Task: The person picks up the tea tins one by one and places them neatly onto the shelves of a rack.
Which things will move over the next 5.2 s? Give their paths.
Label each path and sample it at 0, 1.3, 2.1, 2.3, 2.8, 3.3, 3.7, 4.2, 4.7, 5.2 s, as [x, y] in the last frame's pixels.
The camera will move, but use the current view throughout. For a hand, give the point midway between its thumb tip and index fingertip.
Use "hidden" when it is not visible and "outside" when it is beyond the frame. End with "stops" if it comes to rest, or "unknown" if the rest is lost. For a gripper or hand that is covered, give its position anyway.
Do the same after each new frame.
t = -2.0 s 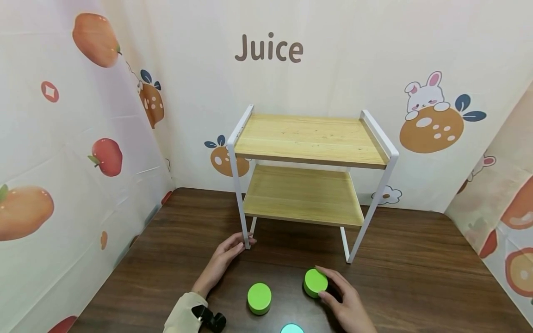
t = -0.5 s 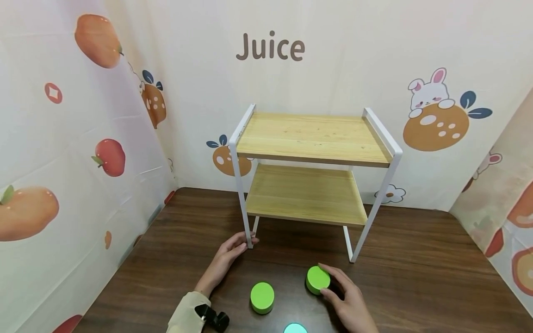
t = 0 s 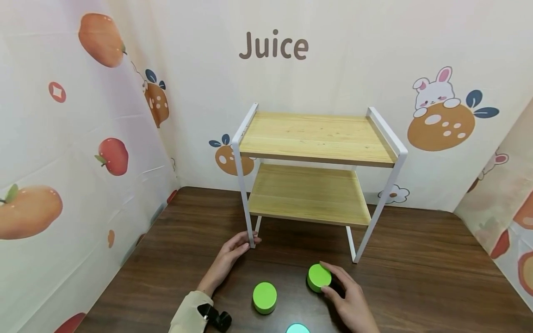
green round tea tin: [319, 277] [313, 273] [301, 262] [300, 257] [295, 241] [291, 229] [283, 213] [277, 200] [269, 187] [265, 171]
right hand: [322, 278] [314, 272] [303, 261] [301, 256] [297, 240] [292, 229] [285, 213] [278, 199] [271, 185] [265, 167]

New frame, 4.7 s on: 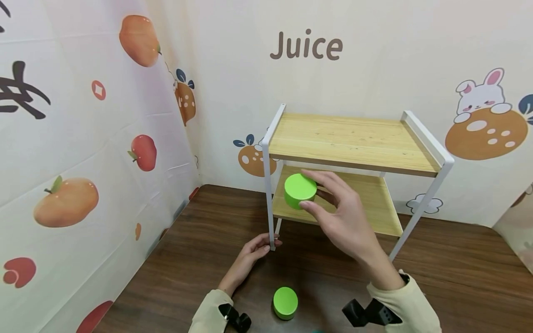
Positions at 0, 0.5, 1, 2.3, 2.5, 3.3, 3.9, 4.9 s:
green round tea tin: [300, 191] [297, 174] [295, 157] [289, 136] stops
right hand: [302, 189] [297, 170] [296, 152] [290, 132] [290, 132] [289, 133] [291, 128] [299, 128]

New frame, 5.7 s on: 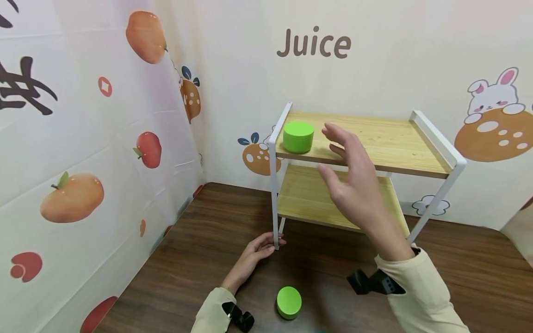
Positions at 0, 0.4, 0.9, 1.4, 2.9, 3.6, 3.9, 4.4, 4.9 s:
shiny blue round tea tin: hidden outside outside outside outside outside [331, 331] [337, 315] [346, 301]
right hand: [323, 145] [345, 173] [369, 220] [362, 257] [331, 322] outside [332, 331] [338, 313] [347, 301]

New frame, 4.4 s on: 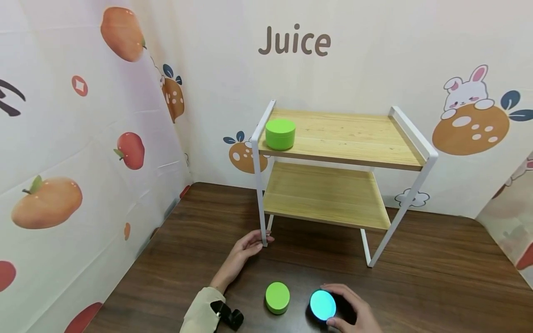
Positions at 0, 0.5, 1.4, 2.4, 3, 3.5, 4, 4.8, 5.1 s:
shiny blue round tea tin: [322, 307] [330, 293] [335, 288] [332, 283] [333, 282] [332, 283] [333, 283] [329, 268] [325, 257]
right hand: [324, 305] [333, 294] [338, 288] [334, 283] [335, 282] [335, 283] [335, 283] [332, 266] [328, 256]

